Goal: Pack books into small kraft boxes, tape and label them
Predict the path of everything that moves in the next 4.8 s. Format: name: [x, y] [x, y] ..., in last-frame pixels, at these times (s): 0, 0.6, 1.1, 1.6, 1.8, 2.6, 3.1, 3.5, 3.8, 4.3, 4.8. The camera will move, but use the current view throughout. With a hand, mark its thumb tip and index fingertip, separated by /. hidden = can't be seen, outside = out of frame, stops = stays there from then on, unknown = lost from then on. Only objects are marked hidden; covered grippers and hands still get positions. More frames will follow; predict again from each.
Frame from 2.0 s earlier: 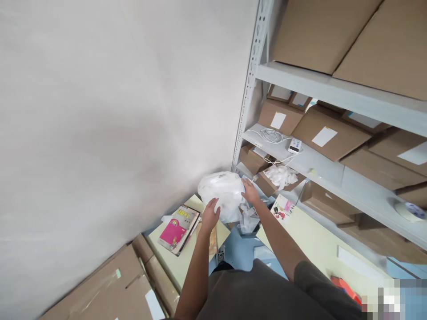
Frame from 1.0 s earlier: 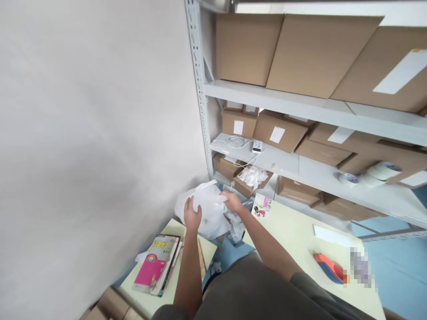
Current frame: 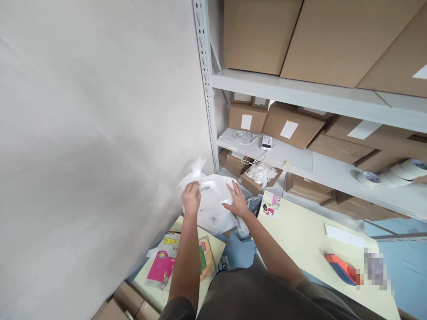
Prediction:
white foam wrap sheet: [199, 180] [248, 174] [335, 216] [355, 255] [333, 244] [300, 225] [309, 220] [294, 200] [313, 210] [348, 241] [348, 238]
left hand: [197, 188]/[202, 187] [232, 199]/[229, 186] [282, 221]/[282, 221] [310, 239]/[306, 241] [327, 235]/[322, 238] [303, 214]/[304, 214] [255, 209]/[257, 198] [266, 199]/[265, 198] [302, 209]/[300, 207] [295, 215]/[298, 212] [299, 220]/[297, 213]
right hand: [224, 205]/[226, 185] [265, 185]/[264, 183] [363, 237]/[352, 230] [374, 251]/[355, 239] [342, 241]/[334, 231] [308, 229]/[305, 220] [373, 234]/[375, 234] [324, 209]/[321, 208] [331, 217]/[325, 213] outside [417, 284]/[418, 285]

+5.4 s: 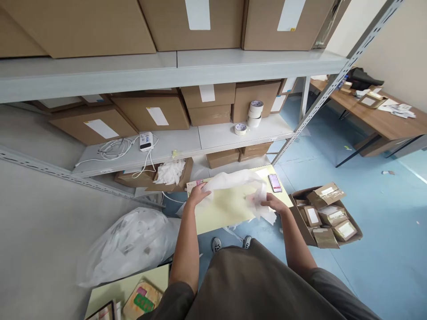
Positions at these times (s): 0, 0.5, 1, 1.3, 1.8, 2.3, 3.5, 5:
white foam wrap sheet: [237, 180] [236, 177] [242, 188] [245, 190] [257, 189] [220, 180] [200, 207] [211, 209]
left hand: [210, 192]/[209, 185] [212, 194]/[210, 185] [223, 198]/[220, 196] [220, 211]/[217, 200] [244, 196]/[242, 192] [212, 181]/[216, 181] [198, 212]/[193, 219] [70, 221]/[75, 214]
right hand: [262, 204]/[256, 201] [255, 199]/[251, 187] [267, 196]/[267, 194] [274, 196]/[271, 194] [276, 189]/[274, 188] [242, 170]/[242, 169] [211, 199]/[205, 197] [210, 185]/[215, 191]

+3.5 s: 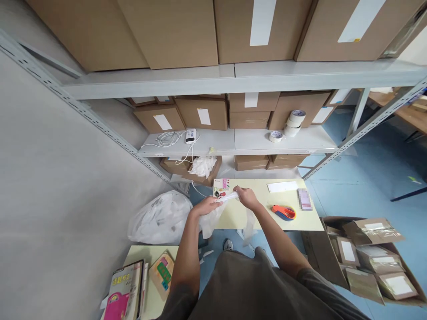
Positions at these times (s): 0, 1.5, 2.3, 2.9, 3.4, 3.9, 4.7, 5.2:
white foam wrap sheet: [227, 199] [235, 204] [223, 200] [248, 202] [252, 196] [253, 198] [253, 202] [252, 205]
long white foam wrap offcut: hidden [157, 189] [131, 215] stops
orange and blue tape dispenser: [284, 212] [284, 212] [284, 212] [284, 212] [284, 212] [284, 212] [290, 210] [295, 209]
left hand: [226, 202]/[220, 208] [136, 184]/[139, 179] [204, 208]/[202, 195] [229, 197]/[225, 200] [239, 201]/[239, 196] [239, 209]/[238, 206] [239, 208]/[236, 201] [243, 217]/[240, 209]
right hand: [237, 195]/[232, 192] [239, 182]/[241, 189] [240, 180]/[240, 184] [279, 201]/[278, 205] [273, 204]/[274, 205] [277, 202]/[279, 205] [288, 216]/[287, 215] [289, 210]/[290, 213]

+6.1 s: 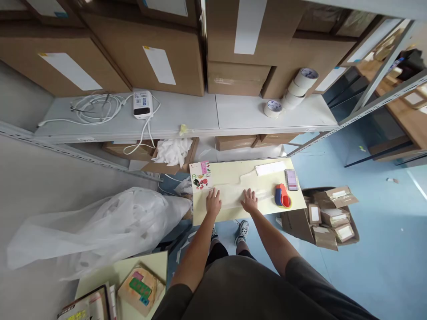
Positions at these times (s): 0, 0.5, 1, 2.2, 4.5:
small white and pink book: [201, 175] [201, 175] [199, 177] [215, 199] [230, 197]
left hand: [219, 201]/[220, 191] [212, 199]/[213, 192] [193, 187]/[193, 183] [206, 211]/[204, 206] [226, 207]/[224, 205]
right hand: [243, 201]/[245, 190] [232, 204]/[230, 195] [206, 197]/[203, 186] [221, 210]/[221, 199] [238, 200]/[237, 193]

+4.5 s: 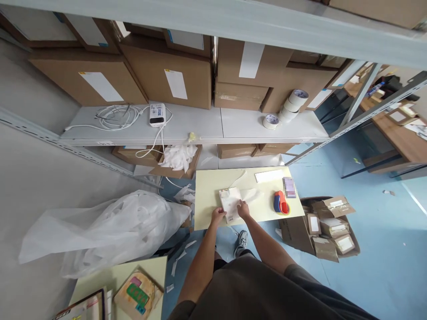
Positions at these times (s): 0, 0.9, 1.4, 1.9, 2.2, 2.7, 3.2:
white foam wrap sheet: [236, 201] [240, 200] [235, 199] [206, 185] [204, 185] [209, 188] [209, 188]
small white and pink book: [231, 204] [238, 199] [235, 199] [206, 185] [204, 185] [209, 187] [209, 187]
left hand: [226, 213]/[225, 211] [251, 204]/[246, 200] unknown
right hand: [238, 206]/[237, 200] [257, 203]/[254, 200] [244, 199]/[242, 200] [214, 186]/[213, 185] [215, 189]/[216, 187] [229, 198]/[226, 188] [233, 227]/[223, 215]

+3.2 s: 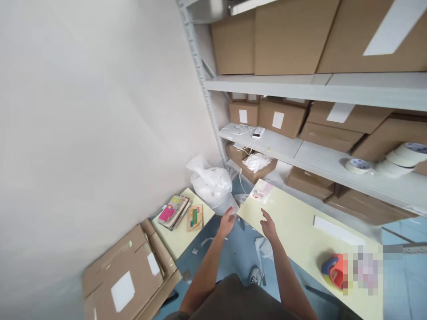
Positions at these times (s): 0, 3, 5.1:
flattened kraft box with white label: [121, 284] outside [256, 196]
left hand: [237, 215]/[236, 208] outside [238, 196]/[240, 189]

